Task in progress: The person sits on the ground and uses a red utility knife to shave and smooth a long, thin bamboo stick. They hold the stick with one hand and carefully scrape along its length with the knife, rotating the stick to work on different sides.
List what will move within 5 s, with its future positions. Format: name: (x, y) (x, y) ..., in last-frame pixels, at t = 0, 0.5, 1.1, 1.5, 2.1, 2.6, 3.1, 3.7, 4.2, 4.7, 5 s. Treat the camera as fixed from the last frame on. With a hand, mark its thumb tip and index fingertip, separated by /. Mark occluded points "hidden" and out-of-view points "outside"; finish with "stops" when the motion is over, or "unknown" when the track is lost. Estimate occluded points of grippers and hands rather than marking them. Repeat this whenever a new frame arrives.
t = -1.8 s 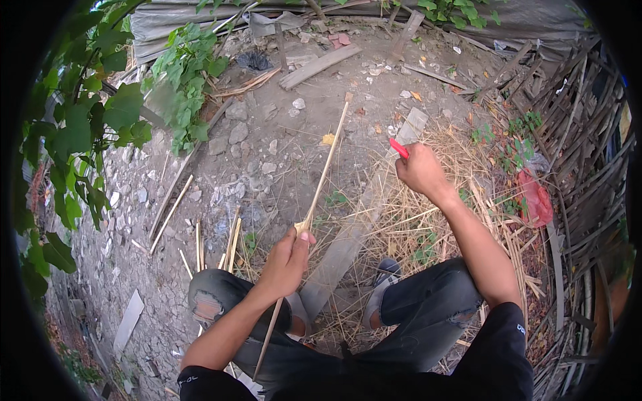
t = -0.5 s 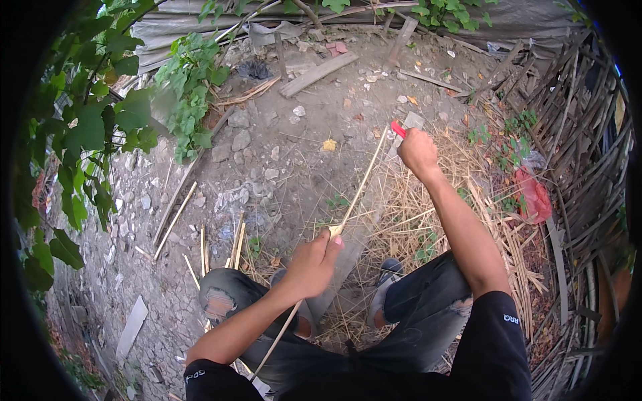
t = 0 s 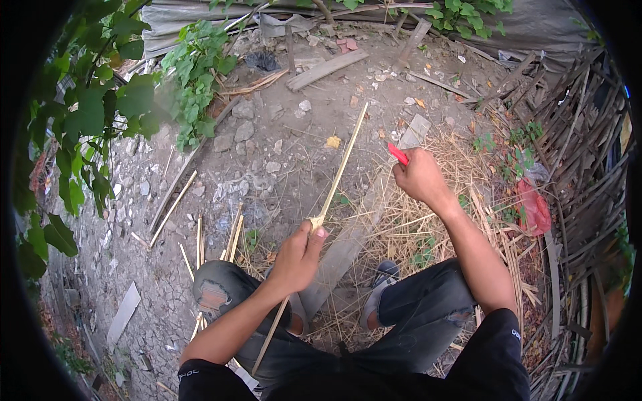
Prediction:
long thin bamboo stick: (317, 223) (309, 219) (326, 228) (313, 222) (313, 219) (321, 238) (316, 224) (315, 238) (330, 240) (324, 225) (320, 233)
red utility knife: (402, 157) (337, 214) (389, 143) (406, 155) (352, 174) (433, 151) (338, 217) (371, 163) (438, 153) (392, 161) (385, 152)
left hand: (322, 230)/(318, 237) (314, 224)/(314, 230) (330, 238)/(329, 245) (321, 231)/(309, 238) (321, 229)/(311, 233) (322, 247)/(327, 253) (311, 227)/(326, 239) (313, 239)/(323, 255) (325, 242)/(337, 259) (323, 230)/(333, 243) (325, 246)/(332, 256)
right hand: (401, 168)/(407, 171) (348, 216)/(350, 216) (402, 148)/(402, 151) (407, 165)/(410, 166) (363, 175)/(365, 179) (427, 162)/(432, 166) (354, 219)/(358, 218) (381, 174)/(383, 174) (440, 159)/(442, 161) (394, 168)/(400, 170) (399, 158)/(400, 158)

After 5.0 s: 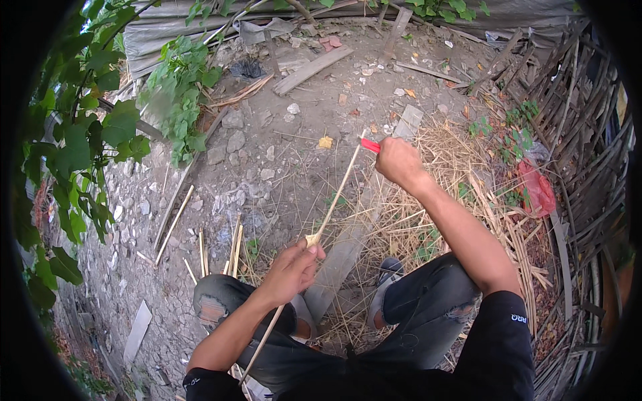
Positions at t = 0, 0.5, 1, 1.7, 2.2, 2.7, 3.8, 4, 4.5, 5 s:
long thin bamboo stick: (313, 240) (220, 180) (259, 201) (344, 198) (346, 200) (321, 184) (297, 166) (296, 162) (283, 160) (291, 166)
red utility knife: (377, 148) (399, 148) (339, 205) (389, 152) (395, 149) (341, 207) (318, 176) (314, 179) stops
left hand: (319, 253)/(328, 262) (228, 182)/(243, 182) (279, 193)/(282, 191) (298, 216)/(334, 222) (322, 235)/(338, 224) (309, 220)/(314, 208) (284, 204)/(300, 193) (280, 200)/(299, 188) (274, 199)/(289, 184) (293, 204)/(295, 189)
right hand: (392, 154)/(394, 153) (388, 163)/(400, 166) (313, 199)/(319, 224) (365, 137)/(382, 156) (370, 135)/(383, 154) (347, 210)/(356, 210) (321, 183)/(322, 181) (310, 188)/(316, 190) (306, 193)/(314, 193) (323, 189)/(327, 189)

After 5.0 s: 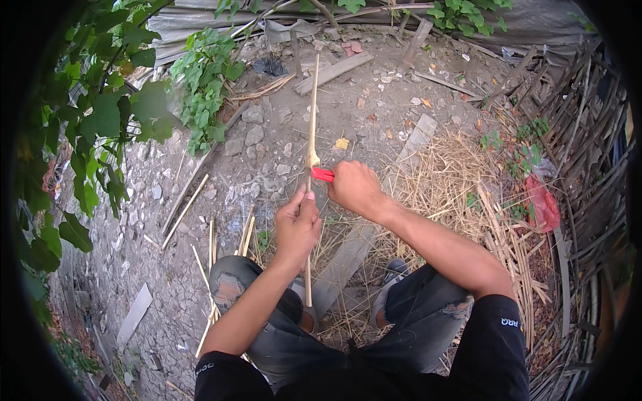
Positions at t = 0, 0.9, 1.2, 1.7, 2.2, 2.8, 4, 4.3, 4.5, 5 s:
long thin bamboo stick: (312, 158) (293, 154) (297, 159) (303, 160) (315, 166) (313, 179) (324, 181) (341, 205) (360, 221) (338, 287)
red utility knife: (330, 176) (306, 172) (314, 169) (324, 163) (334, 169) (422, 136) (347, 181) (368, 152) (409, 146) (467, 152)
left hand: (312, 194)/(313, 181) (292, 181)/(302, 177) (303, 186)/(306, 181) (301, 188)/(305, 183) (315, 195)/(314, 187) (303, 214)/(307, 201) (318, 213)/(318, 200) (332, 235)/(332, 220) (342, 254)/(345, 236) (309, 313)/(319, 289)
right hand: (339, 184)/(342, 185) (305, 186)/(310, 187) (323, 170)/(326, 173) (330, 160)/(332, 161) (341, 163)/(344, 168) (423, 148)/(425, 144) (355, 183)/(362, 183) (379, 155)/(384, 161) (416, 146)/(423, 149) (466, 155)/(472, 159)

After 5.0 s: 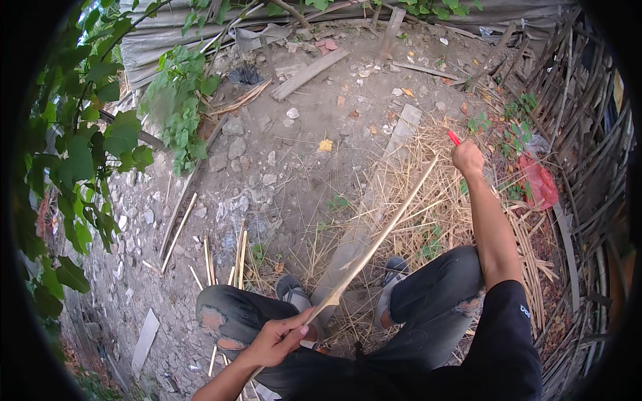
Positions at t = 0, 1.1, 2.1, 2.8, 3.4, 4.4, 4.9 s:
long thin bamboo stick: (333, 298) (308, 183) (313, 197) (317, 196) (303, 196) (314, 198) (288, 192)
red utility knife: (456, 141) (337, 196) (351, 190) (343, 196) (348, 185) (338, 182) (337, 191)
left hand: (307, 327)/(314, 302) (306, 228)/(301, 206) (306, 242)/(305, 219) (315, 246)/(304, 223) (303, 240)/(293, 219) (314, 242)/(303, 216) (288, 234)/(281, 216)
right hand: (456, 145)/(462, 148) (342, 198)/(351, 199) (359, 194)/(368, 193) (327, 201)/(327, 189) (324, 201)/(332, 191) (323, 192)/(329, 197) (327, 208)/(337, 203)

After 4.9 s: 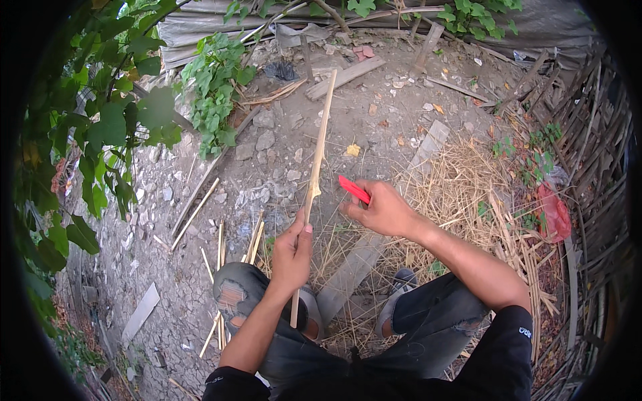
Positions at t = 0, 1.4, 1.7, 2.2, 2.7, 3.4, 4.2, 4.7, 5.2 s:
long thin bamboo stick: (313, 189) (335, 205) (338, 214) (337, 214) (329, 208) (328, 208) (360, 259) (338, 220) (338, 209)
red utility knife: (361, 194) (366, 203) (370, 192) (378, 197) (354, 214) (398, 160) (451, 145) (444, 153) (368, 211)
left hand: (307, 230)/(303, 212) (323, 245)/(324, 225) (327, 254)/(328, 235) (324, 252)/(325, 232) (320, 248)/(321, 230) (310, 250)/(321, 229) (329, 297)/(340, 276) (318, 258)/(338, 250) (330, 240)/(335, 232)
right hand: (350, 210)/(360, 206) (380, 208)/(383, 207) (387, 196)/(389, 197) (394, 205)/(394, 202) (369, 212)/(372, 214) (406, 175)/(407, 175) (454, 160)/(457, 159) (440, 167)/(446, 170) (373, 222)/(381, 222)

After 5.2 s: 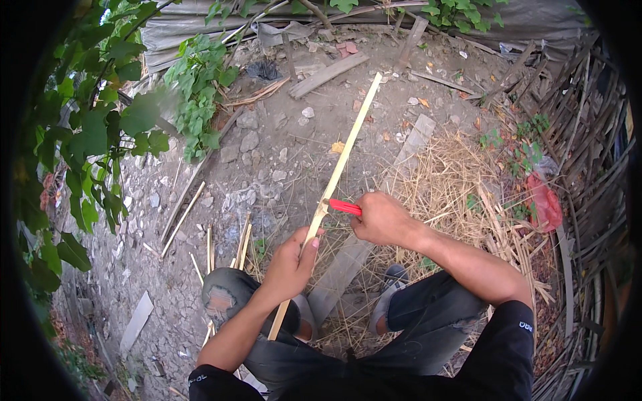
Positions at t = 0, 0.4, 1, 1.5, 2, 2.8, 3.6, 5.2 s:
long thin bamboo stick: (322, 210) (320, 213) (320, 211) (317, 210) (321, 212) (311, 235) (319, 220) (324, 207)
red utility knife: (354, 210) (349, 212) (351, 184) (343, 205) (344, 201) (424, 154) (346, 210) (351, 199)
left hand: (316, 242)/(321, 233) (316, 240)/(319, 236) (314, 245)/(319, 245) (311, 243)/(317, 241) (318, 244)/(318, 245) (301, 274)/(311, 270) (312, 252)/(314, 250) (318, 248)/(314, 220)
right hand: (359, 221)/(367, 220) (355, 221)/(362, 221) (360, 186)/(364, 188) (354, 216)/(357, 215) (356, 200)/(358, 199) (424, 168)/(429, 169) (354, 214)/(362, 213) (363, 205)/(366, 204)

